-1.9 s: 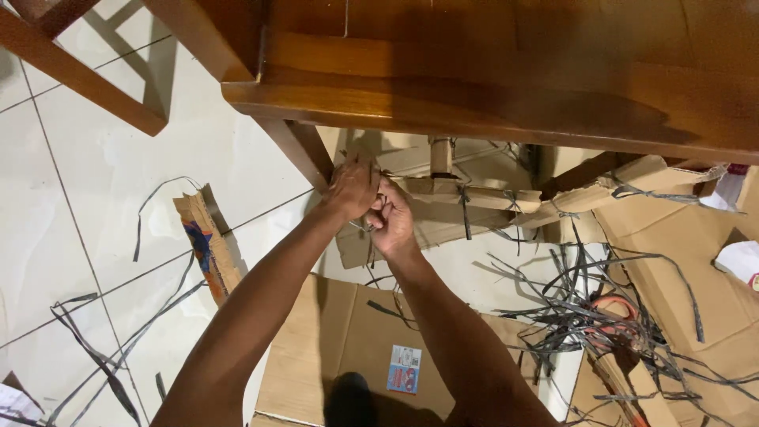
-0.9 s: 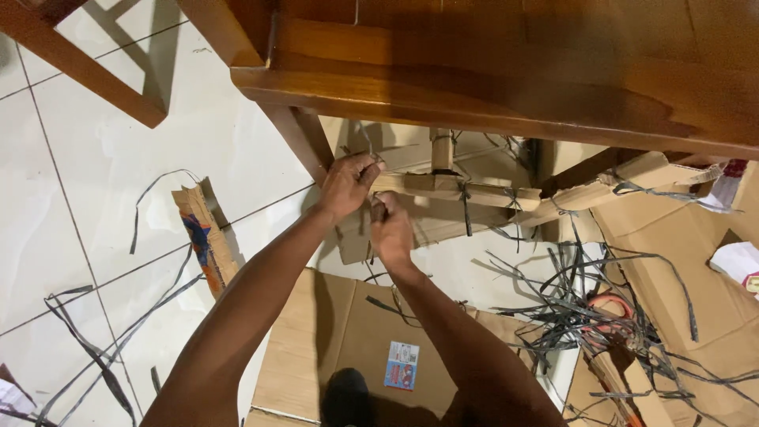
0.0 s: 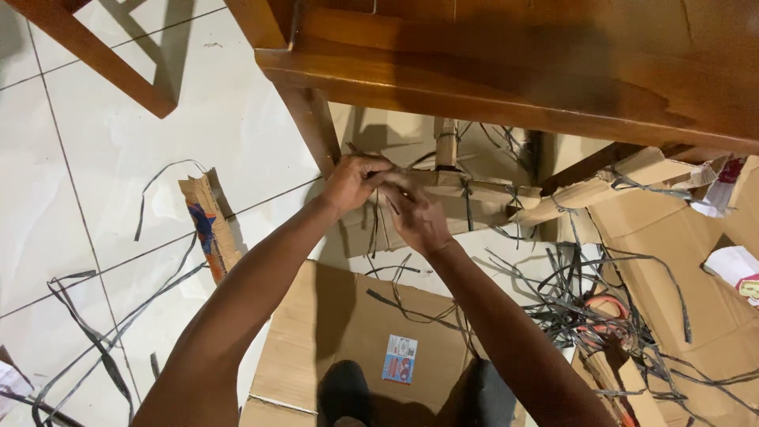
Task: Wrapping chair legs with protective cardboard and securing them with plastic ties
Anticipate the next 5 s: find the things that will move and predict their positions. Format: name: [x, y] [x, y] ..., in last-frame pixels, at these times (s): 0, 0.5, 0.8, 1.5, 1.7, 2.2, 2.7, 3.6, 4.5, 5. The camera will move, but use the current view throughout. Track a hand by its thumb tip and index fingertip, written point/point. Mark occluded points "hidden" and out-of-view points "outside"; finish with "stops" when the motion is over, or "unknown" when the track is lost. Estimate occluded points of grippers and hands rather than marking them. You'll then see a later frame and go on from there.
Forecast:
left hand: [393, 170]/[399, 170] [387, 166]/[393, 164] [386, 169]/[390, 165] [378, 188]/[382, 172] [381, 182]/[385, 177] [373, 152]/[371, 159] [381, 148]/[378, 148] [391, 143]/[390, 146] [378, 171]/[384, 163] [383, 168]/[385, 163]
right hand: [388, 190]/[378, 184] [395, 175]/[395, 172] [396, 169]/[403, 177] [388, 177]/[388, 180] [388, 175]/[387, 179] [390, 194]/[391, 202] [380, 207]/[378, 204] [380, 211]/[379, 221] [384, 217]/[379, 214] [388, 224]/[379, 214]

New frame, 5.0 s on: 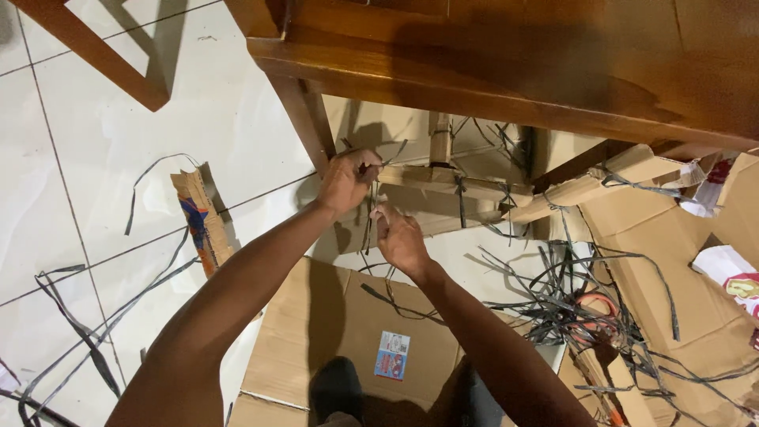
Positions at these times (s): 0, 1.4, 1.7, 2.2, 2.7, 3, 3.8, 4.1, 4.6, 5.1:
left hand: [378, 166]/[380, 161] [379, 168]/[381, 168] [376, 171]/[375, 175] [373, 175]/[372, 177] [371, 174]/[375, 173] [369, 177]/[373, 172] [376, 177]/[371, 176] [376, 177]/[370, 173] [381, 176]/[374, 173] [372, 181]/[367, 170]
right hand: [383, 223]/[374, 212] [372, 182]/[369, 180] [384, 174]/[385, 173] [384, 187]/[382, 192] [380, 178]/[380, 181] [380, 175]/[380, 180] [380, 174]/[384, 181] [380, 174]/[383, 179] stops

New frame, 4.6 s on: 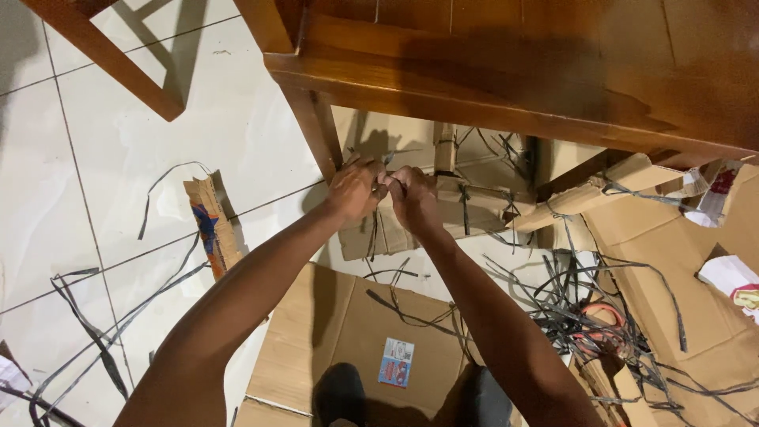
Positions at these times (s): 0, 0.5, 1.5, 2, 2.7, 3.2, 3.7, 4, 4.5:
left hand: [387, 183]/[380, 180] [378, 187]/[373, 176] [374, 182]/[378, 178] [374, 181]/[377, 178] [378, 180]/[377, 179] [353, 159]/[352, 170] [381, 175]/[383, 172] [381, 168]/[385, 167] [372, 175]/[373, 176]
right hand: [386, 179]/[390, 183] [386, 178]/[389, 181] [389, 181]/[388, 184] [388, 183]/[387, 185] [388, 177]/[396, 197] [391, 200]/[391, 200] [396, 205]/[388, 193] [398, 201]/[385, 191] [393, 201]/[382, 198]

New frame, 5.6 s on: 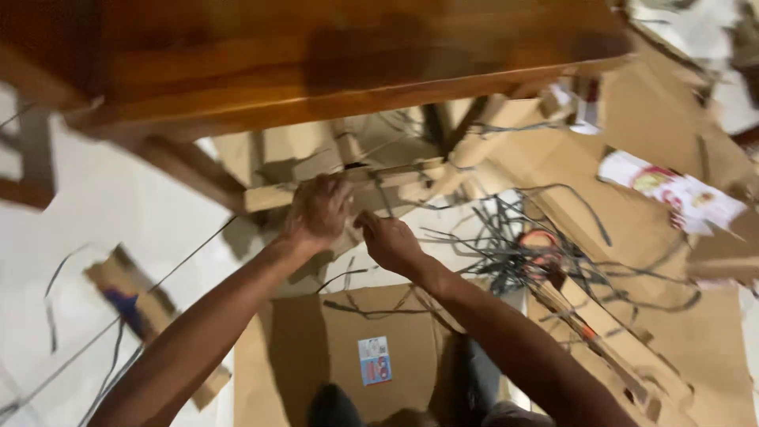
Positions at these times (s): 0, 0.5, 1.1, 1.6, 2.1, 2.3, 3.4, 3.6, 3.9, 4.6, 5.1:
cardboard piece with white printed side: [670, 192] [670, 192] [688, 191] [684, 193] [629, 204] [564, 203] [255, 237] [238, 210] [217, 198] [213, 176] [203, 170]
left hand: [351, 200]/[348, 189] [465, 237]/[473, 235] [504, 257]/[502, 255] [558, 224]/[543, 204] [600, 219]/[576, 199] [551, 214]/[529, 204] [225, 248]/[227, 246] [212, 223]/[206, 212] [230, 202]/[160, 166] [244, 175]/[221, 154] [243, 171]/[221, 158]
right hand: [366, 229]/[361, 225] [557, 215]/[551, 207] [622, 216]/[618, 205] [645, 213]/[642, 204] [655, 183]/[640, 174] [554, 217]/[561, 219] [294, 249]/[310, 250] [276, 226]/[292, 220] [258, 200]/[273, 199] [259, 196]/[246, 182] [453, 176]/[452, 179]

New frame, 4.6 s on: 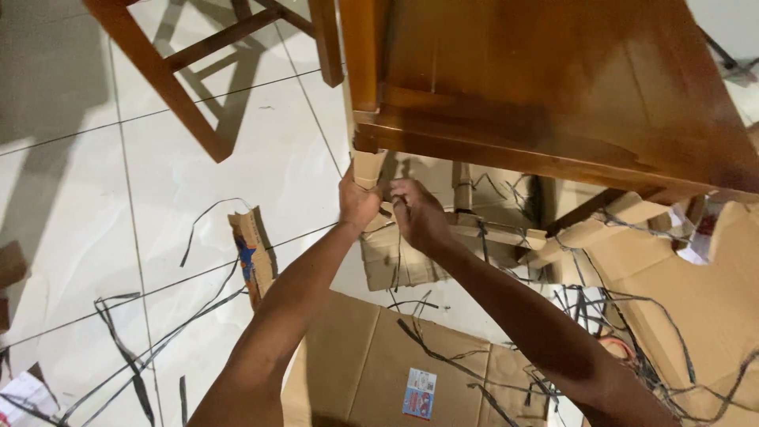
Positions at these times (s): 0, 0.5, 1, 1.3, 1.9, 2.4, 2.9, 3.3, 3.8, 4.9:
varnished wooden chair: [522, 85] [522, 85] [522, 85] [526, 97] [517, 85] [533, 104] [561, 130] stops
cardboard piece with white printed side: [369, 172] [359, 166] [353, 166] [352, 167] [395, 200] [407, 206] [410, 205] [414, 209] [408, 212] [416, 204]
black plastic tie: [417, 211] [417, 211] [417, 211] [421, 209] [447, 221] stops
black plastic tie: hidden hidden hidden hidden hidden hidden hidden hidden [571, 304] [487, 323]
left hand: [384, 181]/[374, 160] [381, 178]/[370, 163] [378, 175]/[373, 164] [377, 180]/[371, 165] [417, 201]/[393, 183] [427, 210]/[408, 187] [432, 207]/[408, 187] [444, 217]/[392, 199] [435, 226]/[391, 205] [443, 226]/[409, 187]
right hand: [397, 198]/[393, 185] [561, 241]/[558, 245] [599, 207]/[612, 203] [583, 197]/[601, 182] [594, 160]/[606, 155] [591, 217]/[606, 219] [545, 313]/[548, 305] [567, 347]/[561, 339] [575, 322]/[566, 315] [495, 342]/[490, 331]

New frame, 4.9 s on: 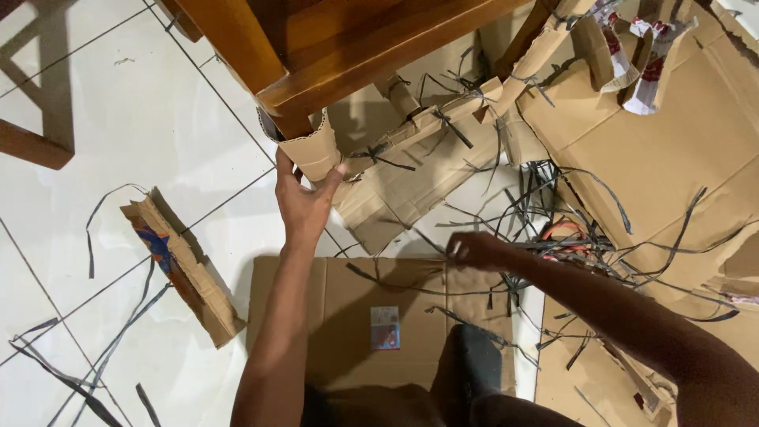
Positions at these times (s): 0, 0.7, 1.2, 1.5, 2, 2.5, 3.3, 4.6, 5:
black plastic tie: [441, 248] [399, 225] [401, 166] [348, 123] [254, 135] [249, 133] [266, 158] [292, 174] [293, 148]
left hand: [350, 169]/[297, 132] [343, 152]/[296, 128] [329, 146]/[305, 130] [334, 142]/[305, 127] [337, 152]/[309, 129] [320, 169]/[260, 122] [266, 155]/[267, 146] [269, 173]/[272, 165] [256, 179]/[267, 171]
right hand: [452, 264]/[445, 255] [398, 237]/[399, 235] [394, 139]/[387, 130] [336, 116]/[330, 113] [300, 130]/[314, 152] [303, 170]/[314, 153] [284, 171]/[305, 157] [306, 177]/[305, 171] [323, 157]/[327, 149]

